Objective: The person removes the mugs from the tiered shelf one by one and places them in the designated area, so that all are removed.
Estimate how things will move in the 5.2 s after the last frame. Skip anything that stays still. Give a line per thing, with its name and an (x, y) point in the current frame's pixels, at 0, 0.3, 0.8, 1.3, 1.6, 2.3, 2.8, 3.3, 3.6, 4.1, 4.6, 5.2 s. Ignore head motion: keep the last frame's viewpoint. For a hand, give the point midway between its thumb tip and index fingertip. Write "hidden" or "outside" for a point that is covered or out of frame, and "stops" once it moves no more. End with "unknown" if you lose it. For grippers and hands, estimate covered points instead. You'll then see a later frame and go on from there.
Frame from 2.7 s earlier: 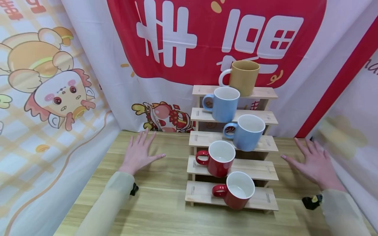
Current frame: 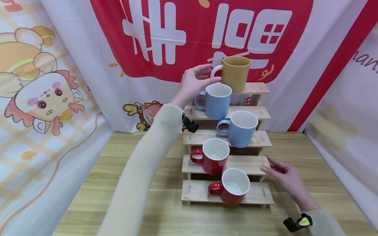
mustard yellow mug: (235, 73) (235, 73) (235, 73) (235, 73) (235, 73) (231, 70) (216, 61) (199, 57) (182, 60) (155, 76) (151, 91) (153, 106)
left hand: (212, 71) (213, 72) (214, 72) (217, 68) (218, 68) (213, 67) (197, 59) (181, 56) (163, 59) (138, 77) (136, 94) (139, 109)

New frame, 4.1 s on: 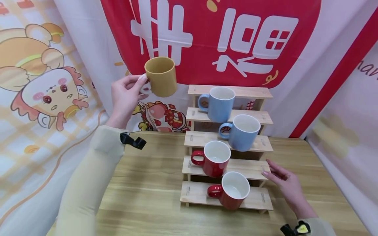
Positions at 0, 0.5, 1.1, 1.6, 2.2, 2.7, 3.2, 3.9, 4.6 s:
mustard yellow mug: (161, 76) (156, 91) (157, 106) (158, 115) (160, 126) (165, 134) (169, 136) stops
left hand: (144, 76) (141, 94) (143, 108) (145, 117) (149, 129) (154, 138) (159, 140) stops

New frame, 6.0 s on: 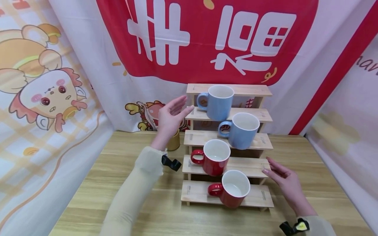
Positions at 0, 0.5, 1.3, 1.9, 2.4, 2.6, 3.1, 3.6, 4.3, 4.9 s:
light blue mug: (220, 103) (220, 103) (220, 103) (220, 103) (220, 103) (220, 103) (218, 104) (213, 105) (192, 103) (173, 105)
left hand: (186, 101) (191, 99) (198, 94) (201, 93) (203, 94) (203, 94) (201, 98) (195, 102) (173, 101) (155, 106)

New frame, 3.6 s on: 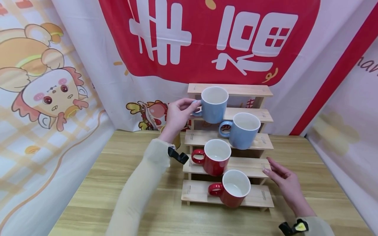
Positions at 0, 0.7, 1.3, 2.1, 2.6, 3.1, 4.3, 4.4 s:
light blue mug: (214, 105) (193, 103) (174, 105) (152, 113) (144, 118) (143, 123) (150, 133) (150, 133)
left hand: (196, 102) (175, 101) (156, 106) (136, 116) (129, 122) (129, 127) (139, 135) (140, 135)

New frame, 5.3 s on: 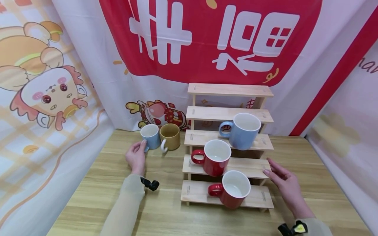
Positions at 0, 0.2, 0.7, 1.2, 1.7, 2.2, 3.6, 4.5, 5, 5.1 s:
light blue mug: (245, 131) (245, 131) (245, 131) (245, 131) (245, 131) (245, 131) (244, 131) (241, 126) (231, 119) (227, 118)
left hand: (141, 140) (138, 134) (163, 115) (202, 120) (222, 121) (226, 122) (228, 124) (223, 121) (211, 116) (208, 114)

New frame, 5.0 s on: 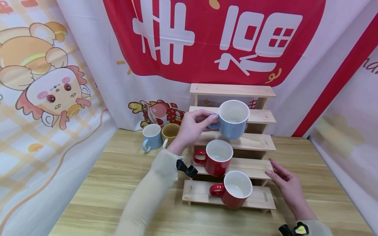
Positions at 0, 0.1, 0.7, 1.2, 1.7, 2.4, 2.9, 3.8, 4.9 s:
light blue mug: (233, 119) (229, 118) (204, 115) (186, 116) (173, 116) (147, 121) (140, 124) (125, 119) (132, 135)
left hand: (213, 116) (210, 114) (185, 114) (166, 116) (154, 118) (130, 126) (124, 129) (113, 123) (122, 139)

